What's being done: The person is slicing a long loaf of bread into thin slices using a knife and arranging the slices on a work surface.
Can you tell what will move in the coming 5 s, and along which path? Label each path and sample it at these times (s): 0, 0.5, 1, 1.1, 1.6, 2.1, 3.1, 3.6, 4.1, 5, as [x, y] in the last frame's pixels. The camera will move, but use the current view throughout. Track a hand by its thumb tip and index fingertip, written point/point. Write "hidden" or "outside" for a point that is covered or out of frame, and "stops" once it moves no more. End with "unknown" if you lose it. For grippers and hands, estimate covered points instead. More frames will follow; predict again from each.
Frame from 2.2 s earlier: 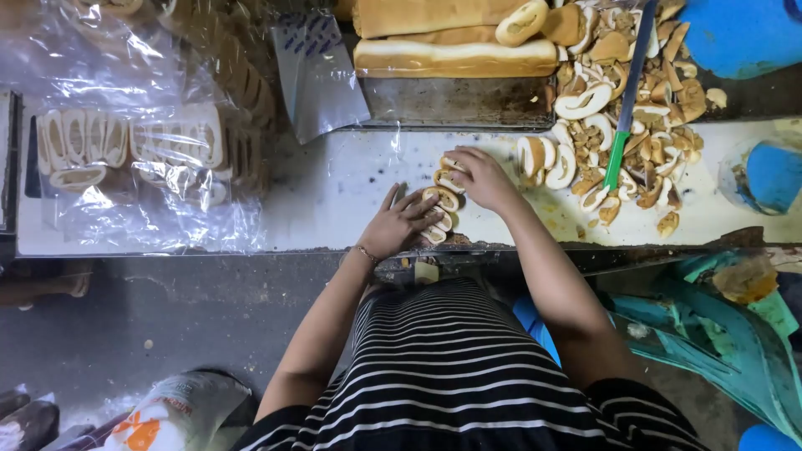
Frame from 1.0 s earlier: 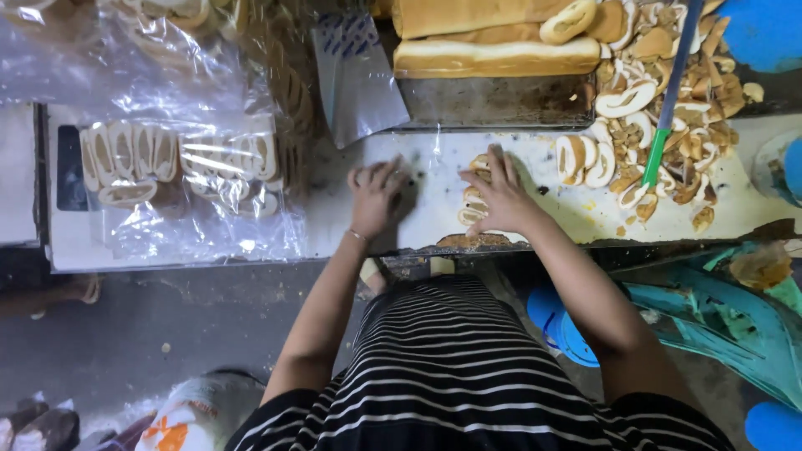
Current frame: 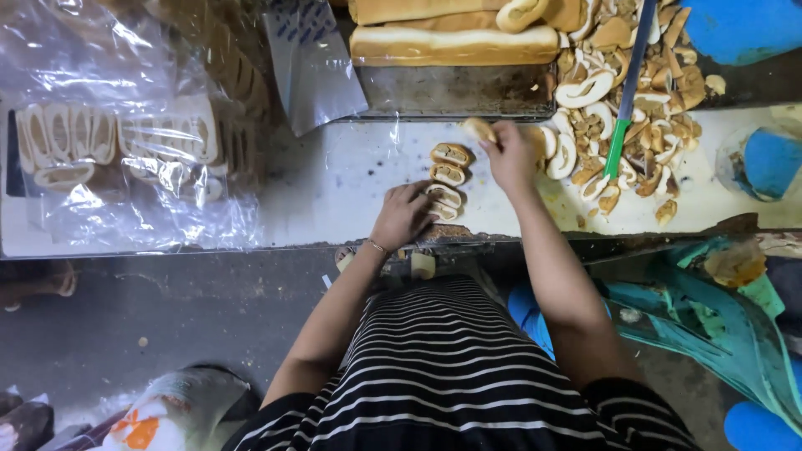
row of rolled bread slices: [446, 183] [448, 179] [434, 194] [431, 193] [427, 182] [429, 180] [430, 183] [430, 186] [429, 175] [424, 180]
left hand: [440, 217]/[438, 197] [437, 214]/[438, 195] [428, 230]/[421, 210] [424, 229]/[419, 207] [421, 224]/[424, 197] [430, 225]/[427, 203] [427, 230]/[422, 207] [413, 197]/[407, 191] [409, 235]/[420, 220] [412, 218]/[415, 212]
right hand: [478, 142]/[490, 129] [473, 161]/[480, 146] [470, 151]/[479, 134] [466, 155]/[476, 140] [429, 165]/[427, 138] [427, 174]/[452, 158] [435, 192]/[438, 179] [440, 231]/[457, 202] [434, 196]/[437, 183] [413, 205]/[413, 154]

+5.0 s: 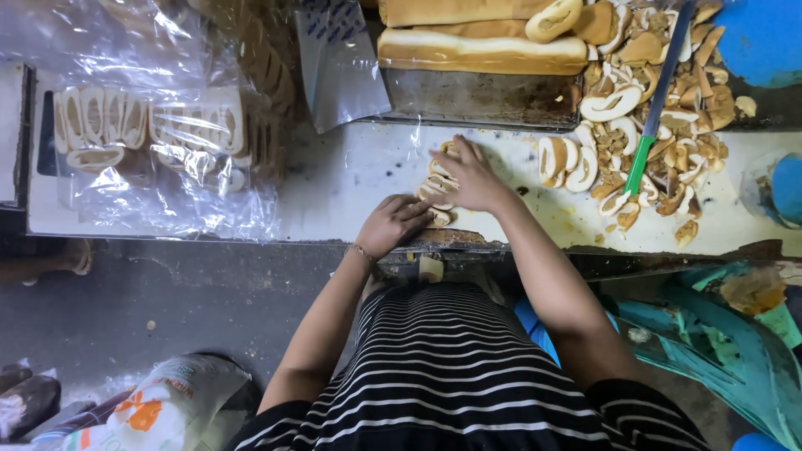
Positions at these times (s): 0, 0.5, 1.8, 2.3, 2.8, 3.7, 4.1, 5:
row of rolled bread slices: [441, 184] [434, 183] [455, 184] [466, 180] [467, 171] [457, 186] [466, 185] [466, 181]
left hand: [426, 221]/[429, 215] [373, 174]/[373, 173] [384, 184]/[383, 176] [460, 222]/[448, 190] [458, 218]/[465, 197] [450, 217]/[454, 208] [446, 234]/[449, 217] [456, 216]/[456, 207]
right hand: [428, 208]/[432, 158] [426, 225]/[427, 182] [452, 237]/[437, 173] [461, 188]/[488, 180] [480, 139]/[491, 121] [449, 227]/[440, 176] [471, 183]/[497, 167] [457, 187]/[457, 146]

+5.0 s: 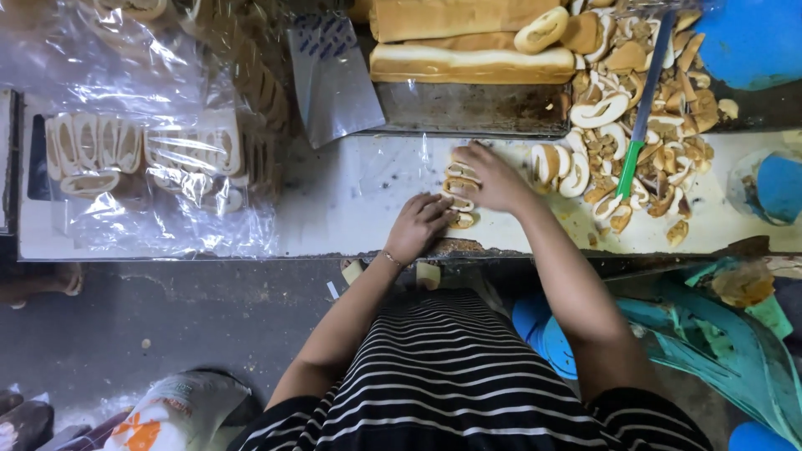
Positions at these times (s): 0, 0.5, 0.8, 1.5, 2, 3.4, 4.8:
row of rolled bread slices: [461, 190] [454, 185] [462, 183] [455, 187] [455, 190] [451, 200] [425, 228]
clear plastic bag: [411, 163] [411, 163] [411, 163] [397, 140] [399, 157] [418, 151] [407, 172]
left hand: [452, 225]/[452, 216] [392, 197]/[391, 190] [390, 189]/[393, 186] [394, 198]/[390, 171] [454, 233]/[401, 178] [445, 238]/[421, 193] [401, 195]/[412, 176]
right hand: [452, 197]/[451, 157] [450, 236]/[445, 185] [467, 228]/[454, 179] [451, 209]/[482, 194] [477, 170]/[482, 157] [449, 195]/[444, 160] [432, 266]/[413, 218]

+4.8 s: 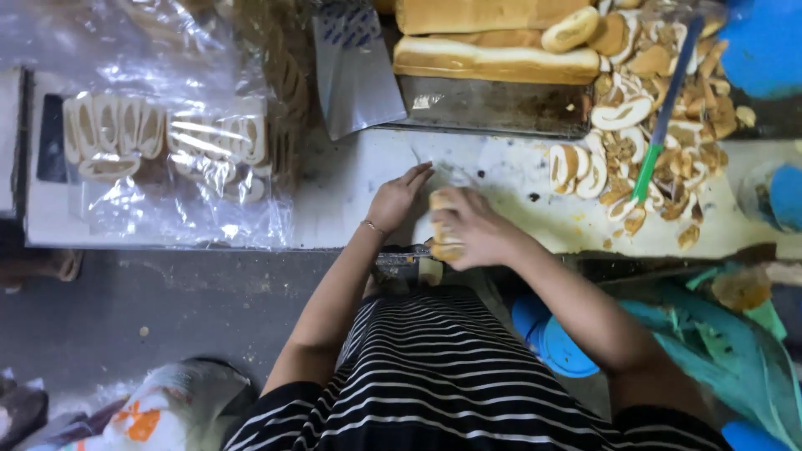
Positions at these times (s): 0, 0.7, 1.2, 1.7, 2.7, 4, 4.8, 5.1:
row of rolled bread slices: [445, 225] [443, 182] [433, 152] [439, 182] [459, 181] [419, 182] [392, 179] [266, 177]
clear plastic bag: [429, 169] [433, 180] [425, 167] [427, 204] [456, 198] [412, 174] [390, 177] [265, 177]
left hand: [418, 191]/[431, 173] [421, 192]/[417, 185] [402, 197]/[399, 191] [401, 251]/[395, 249] [437, 241]/[443, 216] [403, 173]/[421, 153] [370, 161]/[368, 158] [223, 166]/[225, 155]
right hand: [450, 263]/[433, 215] [406, 232]/[414, 200] [407, 163]/[428, 150] [426, 204]/[436, 190] [458, 200]/[454, 181] [437, 195]/[432, 178] [410, 180]/[425, 178] [283, 174]/[297, 128]

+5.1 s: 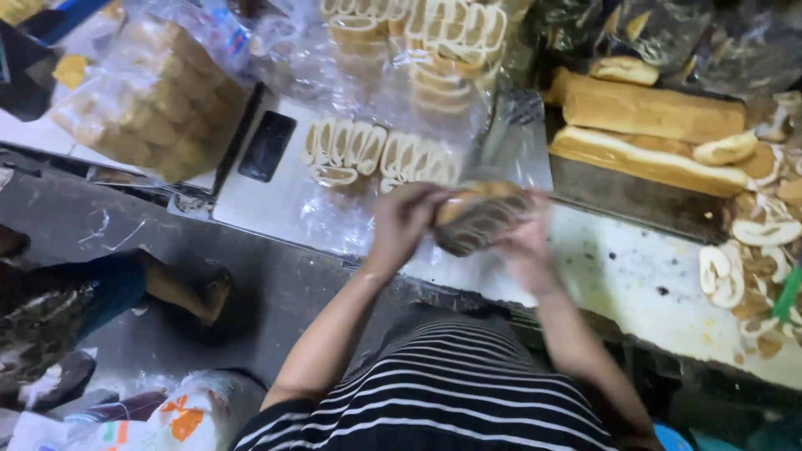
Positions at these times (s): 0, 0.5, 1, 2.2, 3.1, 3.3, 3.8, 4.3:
row of rolled bread slices: [482, 215] [339, 136] stops
clear plastic bag: [482, 215] [339, 151] stops
wide golden bread roll: [652, 113] [652, 113] [652, 113] [690, 103] [644, 195] stops
long golden bread roll: [564, 85] [564, 85] [564, 85] [564, 85] [658, 86] [797, 71] [632, 274] [654, 272]
dimpled golden bread roll: [652, 144] [652, 144] [652, 144] [652, 144] [652, 144] [652, 144] [652, 144] [682, 115]
left hand: [444, 199]/[447, 190] [338, 176]/[333, 178] [505, 237]/[502, 240] [488, 340]/[471, 348] [498, 325]/[485, 299] [641, 199]/[621, 133] [547, 305]/[564, 262] [602, 260]/[617, 212]
right hand: [491, 216]/[520, 183] [338, 142]/[333, 128] [651, 236]/[647, 225] [750, 130]/[766, 84] [727, 118]/[751, 78] outside [683, 268]/[692, 239] [766, 132]/[770, 100]

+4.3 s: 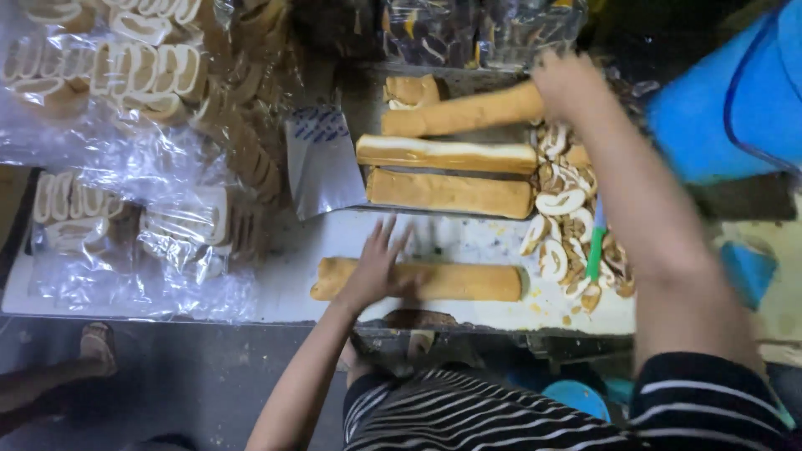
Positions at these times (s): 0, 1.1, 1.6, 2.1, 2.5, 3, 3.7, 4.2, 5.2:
dimpled golden bread roll: [466, 113] [417, 287] [418, 284] [440, 244] [440, 244] [440, 244] [437, 244] [458, 296] [443, 320]
bread roll with pale side: [447, 155] [447, 155] [434, 127] [468, 182] [435, 273] [439, 284] [443, 287] hidden hidden
left hand: [420, 272]/[416, 224] [369, 301]/[376, 276] [418, 292]/[435, 270] [418, 201]/[407, 169] [400, 305]/[405, 279] [425, 300]/[424, 271] [402, 255]/[409, 222] [341, 307]/[338, 262] [385, 298]/[392, 258]
right hand: [541, 117]/[537, 86] [502, 286]/[501, 239] [518, 127]/[510, 107] unknown

